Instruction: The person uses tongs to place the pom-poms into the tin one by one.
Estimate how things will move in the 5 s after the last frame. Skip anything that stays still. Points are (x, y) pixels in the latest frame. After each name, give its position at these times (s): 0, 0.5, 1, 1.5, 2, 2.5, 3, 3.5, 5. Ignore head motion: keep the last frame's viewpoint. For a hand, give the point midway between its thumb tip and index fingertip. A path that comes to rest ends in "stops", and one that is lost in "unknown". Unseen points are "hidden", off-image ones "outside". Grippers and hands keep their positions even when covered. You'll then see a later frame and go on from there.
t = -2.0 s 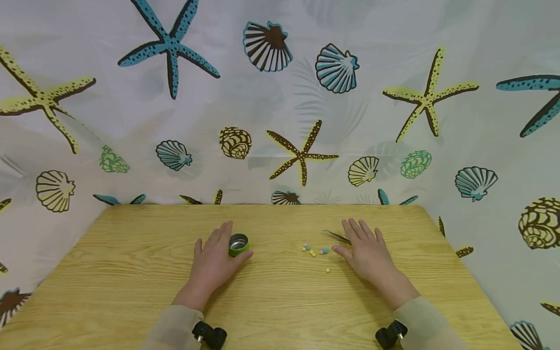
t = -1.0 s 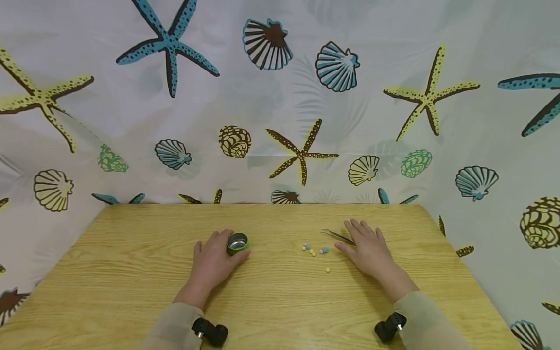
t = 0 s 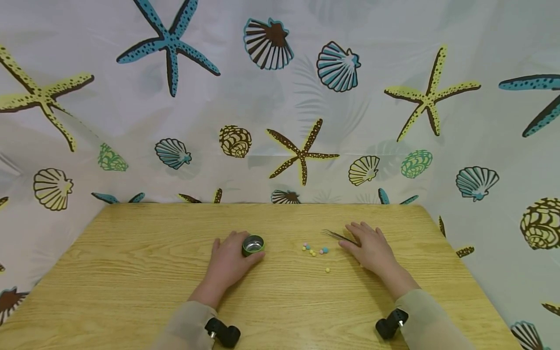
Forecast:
small green tin: (253, 245) (265, 248) (276, 252) (281, 254) (281, 253) (281, 254) (281, 254) hidden (282, 253)
metal tweezers: (342, 237) (342, 237) (342, 237) (342, 237) (342, 237) (342, 237) (352, 233) (362, 236) (385, 258)
left hand: (245, 237) (256, 239) (266, 242) (272, 245) stops
right hand: (322, 227) (323, 229) (322, 231) (321, 232) (320, 232) (320, 232) (328, 227) (337, 230) (358, 250)

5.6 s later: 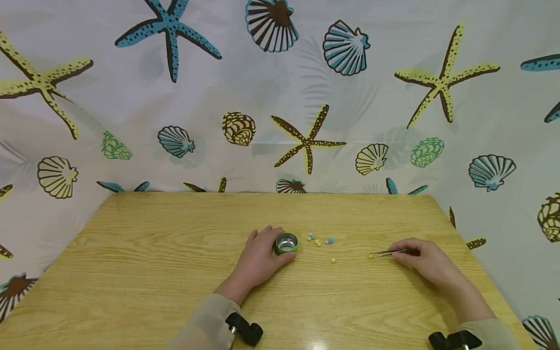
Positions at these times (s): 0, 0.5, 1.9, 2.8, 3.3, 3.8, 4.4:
metal tweezers: (393, 252) (395, 251) (396, 249) (359, 228) (329, 229) (316, 232) (321, 230)
yellow pom-pom: (370, 256) (371, 256) (373, 253) (336, 230) (306, 232) (293, 237) hidden
right hand: (365, 243) (365, 243) (367, 240) (334, 223) (307, 224) (295, 227) (299, 225)

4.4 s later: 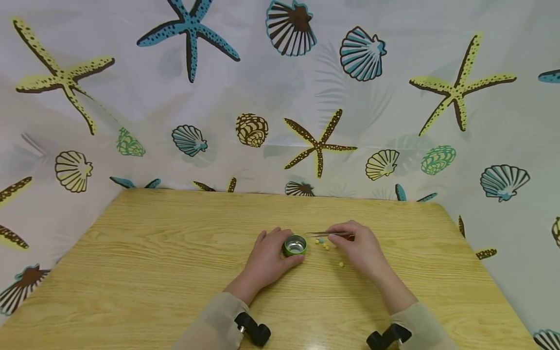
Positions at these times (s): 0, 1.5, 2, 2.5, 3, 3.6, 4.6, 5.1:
metal tweezers: (331, 233) (367, 254) (366, 256) (366, 257) (366, 253) (348, 236) (326, 237) (326, 236)
yellow pom-pom: (341, 263) (341, 263) (341, 263) (342, 264) (342, 259) (324, 240) (302, 241) hidden
right hand: (309, 228) (342, 248) (341, 249) (341, 250) (341, 246) (326, 231) (306, 232) (307, 231)

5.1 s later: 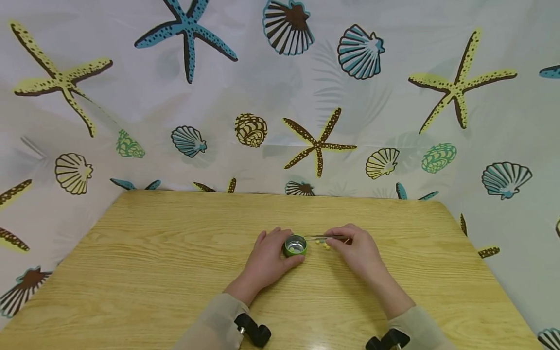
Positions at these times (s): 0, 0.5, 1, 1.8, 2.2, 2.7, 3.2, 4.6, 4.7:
metal tweezers: (326, 236) (343, 231) (361, 233) (365, 239) (364, 240) (363, 240) (364, 240) (355, 228) (352, 227)
blue pom-pom: (339, 244) (339, 244) (339, 244) (339, 244) (339, 244) (339, 244) (340, 242) (330, 227) (327, 226)
right hand: (307, 231) (321, 226) (337, 227) (341, 232) (340, 234) (340, 234) (341, 234) (333, 223) (330, 222)

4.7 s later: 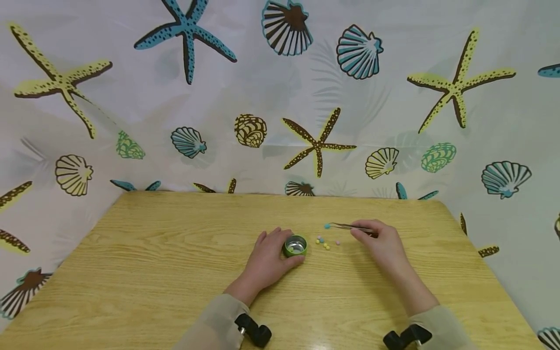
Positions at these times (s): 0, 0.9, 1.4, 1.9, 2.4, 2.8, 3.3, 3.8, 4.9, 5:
metal tweezers: (352, 227) (324, 236) (323, 237) (323, 237) (323, 237) (326, 238) (329, 237) (335, 236) (348, 234) (347, 233)
blue pom-pom: (327, 226) (300, 238) (299, 240) (300, 241) (300, 242) (303, 242) (304, 246) hidden hidden hidden
right hand: (330, 222) (304, 232) (304, 233) (303, 233) (304, 233) (305, 234) (308, 233) (313, 232) (325, 229) (324, 230)

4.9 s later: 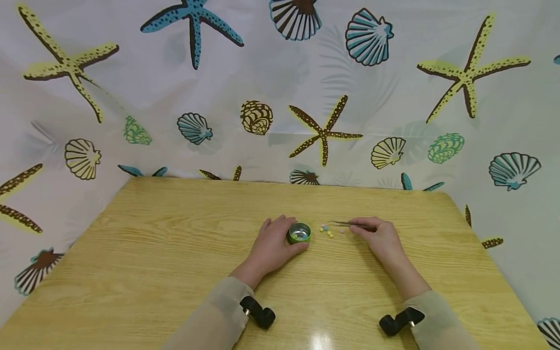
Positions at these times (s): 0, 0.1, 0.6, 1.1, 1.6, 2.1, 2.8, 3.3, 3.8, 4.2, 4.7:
metal tweezers: (352, 224) (351, 223) (350, 226) (349, 226) (349, 226) (350, 224) (345, 219) (336, 218) (327, 222) stops
blue pom-pom: (326, 228) (326, 228) (326, 228) (326, 228) (326, 228) (326, 225) (321, 220) (312, 219) (303, 223) (302, 227) (302, 237)
right hand: (328, 219) (327, 219) (327, 222) (326, 222) (327, 222) (328, 219) (323, 215) (315, 213) (307, 217) stops

